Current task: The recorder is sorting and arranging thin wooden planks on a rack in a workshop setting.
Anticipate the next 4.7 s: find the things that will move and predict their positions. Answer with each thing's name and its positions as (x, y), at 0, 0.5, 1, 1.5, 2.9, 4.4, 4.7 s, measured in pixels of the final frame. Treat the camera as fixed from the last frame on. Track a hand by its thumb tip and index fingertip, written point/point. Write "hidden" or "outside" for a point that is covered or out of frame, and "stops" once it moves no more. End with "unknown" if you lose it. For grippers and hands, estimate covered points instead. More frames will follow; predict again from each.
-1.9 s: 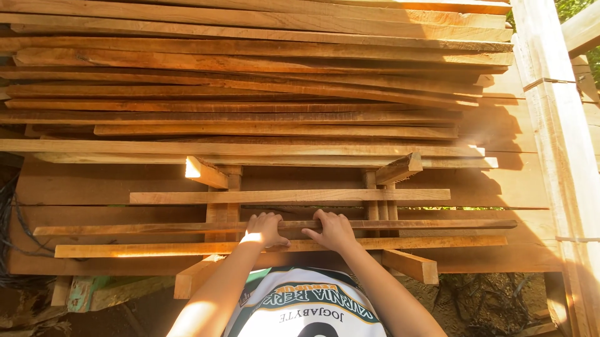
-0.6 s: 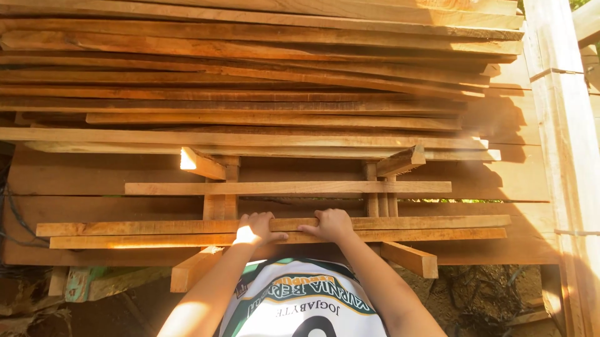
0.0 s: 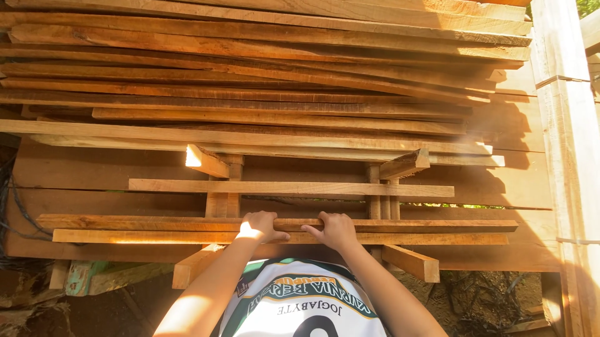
long tan wooden plank: (270, 35) (270, 35) (270, 35) (270, 35) (285, 32) (271, 65) (267, 97)
left hand: (288, 239)/(273, 225) (288, 239)/(277, 215) (287, 238)/(275, 220) (287, 236)/(275, 224) (262, 62)/(248, 29) (247, 71)/(247, 54) (268, 105)/(264, 95)
right hand: (306, 227)/(322, 221) (310, 225)/(318, 217) (304, 228)/(321, 223) (297, 231)/(320, 224) (342, 58)/(354, 33) (352, 92)/(357, 69) (359, 113)/(362, 99)

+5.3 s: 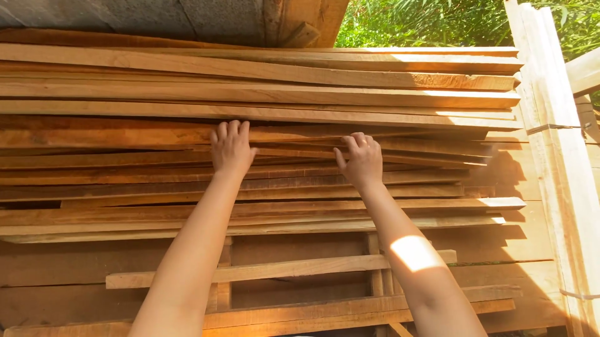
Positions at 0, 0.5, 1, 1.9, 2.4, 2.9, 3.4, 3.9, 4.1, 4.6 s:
orange wooden plank with knot: (253, 135) (247, 159) (272, 206) (269, 312) (273, 290) (279, 293) (281, 301) (279, 302) (283, 299) (281, 295)
left hand: (254, 148)/(245, 124) (250, 171)/(245, 151) (254, 218)/(249, 199) (293, 320)/(288, 302) (285, 300)/(282, 284) (279, 311)/(270, 282) (277, 335)/(274, 301) (273, 334)/(276, 310) stops
right hand: (337, 150)/(343, 139) (337, 157)/(345, 136) (345, 216)/(362, 203) (318, 326)/(326, 300) (309, 302)/(319, 282) (300, 300)/(309, 285) (293, 308)/(314, 288) (291, 308)/(309, 289) (296, 306)/(310, 288) (296, 290)/(307, 276)

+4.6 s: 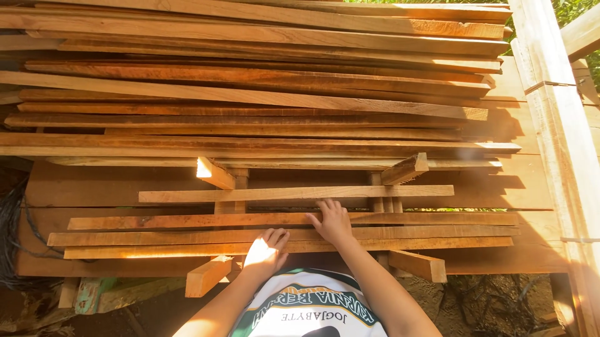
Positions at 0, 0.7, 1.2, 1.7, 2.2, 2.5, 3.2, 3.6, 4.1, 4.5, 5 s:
long pale wooden plank: (244, 96) (244, 96) (244, 96) (244, 96) (244, 96) (244, 96) (244, 96) (244, 96) (244, 96) (263, 91) (267, 97)
left hand: (285, 256)/(289, 235) (284, 255)/(288, 234) (284, 254)/(285, 233) (284, 256)/(289, 235) (289, 259)/(282, 216) (287, 259)/(282, 217) (287, 257)/(283, 217) (298, 226)/(287, 218) (282, 164)/(274, 152) (271, 106)/(257, 86) (269, 90)/(259, 90)
right hand: (307, 214)/(318, 205) (307, 226)/(316, 214) (302, 227)/(311, 213) (300, 223)/(310, 217) (299, 231)/(320, 223) (298, 229)/(320, 223) (300, 228)/(320, 221) (305, 229)/(317, 220) (322, 171)/(327, 158) (330, 119)/(340, 97) (333, 93)/(346, 69)

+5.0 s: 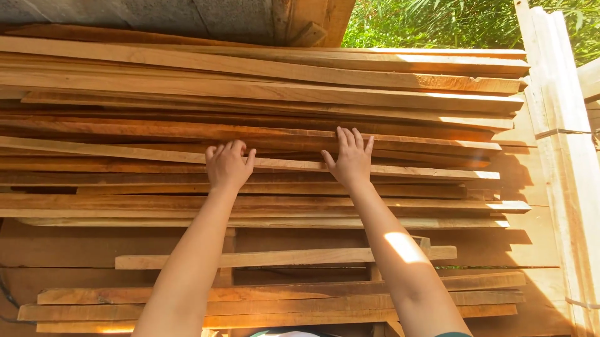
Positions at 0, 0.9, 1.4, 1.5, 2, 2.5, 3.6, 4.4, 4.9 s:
short pale wooden plank: (286, 257) (286, 257) (286, 257) (286, 257) (286, 257) (287, 259) (290, 268) (287, 325) (289, 328)
reddish plank with pointed end: (251, 132) (275, 180) (285, 284) (289, 303) (270, 292) (279, 284) (269, 271) stops
long pale wooden plank: (250, 162) (239, 170) (231, 176) stops
left hand: (253, 152)/(242, 150) (254, 199)/(227, 185) (297, 293)/(252, 298) (300, 313)/(261, 316) (286, 298)/(269, 289) (281, 296)/(270, 279) (283, 284)/(272, 283) (271, 331)/(268, 313) (274, 272)/(260, 258)
right hand: (324, 154)/(338, 129) (371, 198)/(379, 178) (367, 285)/(374, 256) (352, 302)/(362, 275) (321, 300)/(330, 283) (316, 275)/(320, 260) (306, 276)/(308, 258) (313, 333)/(314, 314) (308, 274)/(317, 257)

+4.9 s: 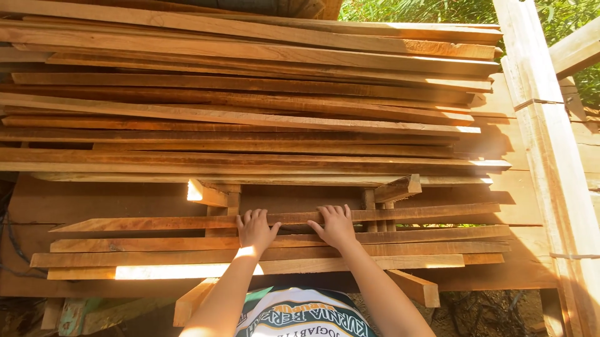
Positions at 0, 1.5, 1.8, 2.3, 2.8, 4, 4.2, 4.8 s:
short pale wooden plank: (291, 266) (291, 266) (291, 266) (291, 266) (291, 266) (291, 265) (288, 258) (295, 211)
reddish plank with pointed end: (276, 219) (284, 225) (282, 226) (280, 225) (276, 228) stops
left hand: (278, 224)/(265, 213) (294, 274)/(289, 244) (293, 274)/(287, 243) (292, 276)/(288, 244) (292, 277)/(288, 244) (290, 276)/(287, 258) (289, 268)/(287, 252) (292, 259)/(290, 239)
right hand: (310, 222)/(318, 210) (295, 232)/(303, 216) (295, 230)/(303, 219) (295, 228)/(305, 219) (298, 233)/(305, 220) (297, 243)/(303, 222) (299, 244)/(305, 223) (307, 221)/(308, 206)

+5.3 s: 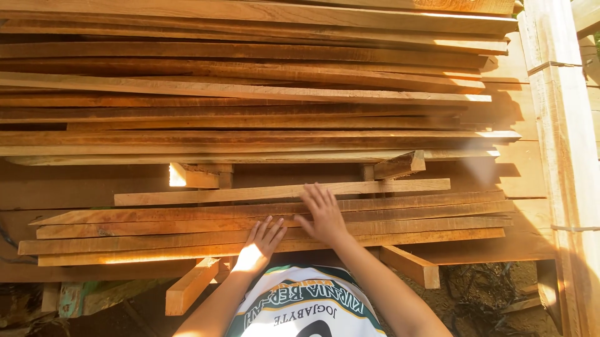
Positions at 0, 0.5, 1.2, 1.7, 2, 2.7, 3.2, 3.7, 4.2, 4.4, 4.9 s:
golden wooden plank: (273, 247) (269, 247) (270, 223) (269, 218) (268, 211) (266, 203) (270, 202) (272, 202) (278, 203) (273, 205) (282, 201)
left hand: (269, 243)/(287, 227) (271, 243)/(285, 229) (276, 232)/(278, 203) (275, 228)/(275, 213) (275, 216)/(274, 203) (276, 209)/(269, 195) (282, 216)/(268, 195) (290, 245)/(281, 215) (284, 251)/(281, 217) stops
right hand: (294, 218)/(298, 196) (314, 247)/(307, 235) (312, 228)/(316, 214) (311, 224)/(314, 211) (303, 217)/(308, 200) (302, 208)/(303, 192) (301, 203)/(304, 193) (300, 205)/(306, 194) (303, 207)/(306, 194) (300, 210)/(310, 200) (305, 206)/(303, 197)

